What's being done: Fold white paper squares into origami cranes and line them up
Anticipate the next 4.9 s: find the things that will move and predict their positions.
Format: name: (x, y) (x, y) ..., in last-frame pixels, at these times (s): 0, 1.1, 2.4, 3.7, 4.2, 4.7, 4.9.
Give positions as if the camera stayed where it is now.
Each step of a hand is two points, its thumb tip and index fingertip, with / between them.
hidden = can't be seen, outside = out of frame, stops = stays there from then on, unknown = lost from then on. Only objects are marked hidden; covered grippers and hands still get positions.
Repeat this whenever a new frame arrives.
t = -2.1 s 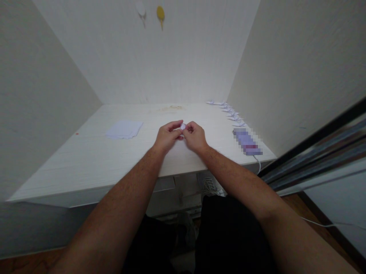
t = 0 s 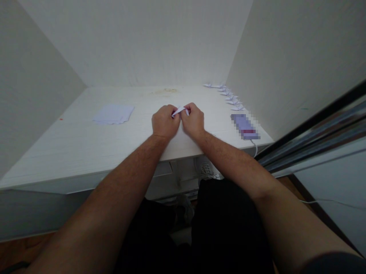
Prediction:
left hand: (177, 115)/(178, 114) (175, 113)/(178, 107) (178, 111)/(178, 105) (177, 113)/(176, 108) (179, 111)/(178, 106) (179, 112)/(179, 110) (178, 111)/(178, 110)

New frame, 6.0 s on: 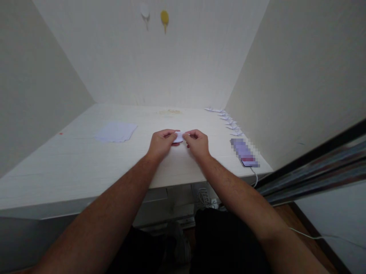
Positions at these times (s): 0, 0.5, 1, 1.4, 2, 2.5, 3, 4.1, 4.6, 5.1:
left hand: (182, 133)/(181, 133) (181, 135)/(182, 131) (180, 134)/(177, 131) (180, 137)/(177, 133) (182, 139)/(179, 136) (184, 141)/(180, 138) (184, 142)/(180, 139) (186, 141)/(182, 137) (183, 139)/(179, 141) (183, 137)/(180, 139)

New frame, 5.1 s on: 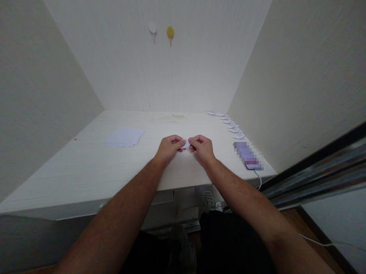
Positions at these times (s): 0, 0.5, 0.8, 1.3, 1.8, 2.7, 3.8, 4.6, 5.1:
right hand: (189, 139)/(191, 142) (187, 141)/(191, 145) (184, 142)/(187, 144) (187, 142)/(188, 145) (188, 141)/(189, 140) (189, 141)/(189, 142) (187, 144)/(181, 142) (186, 141)/(188, 142) (185, 141)/(188, 141)

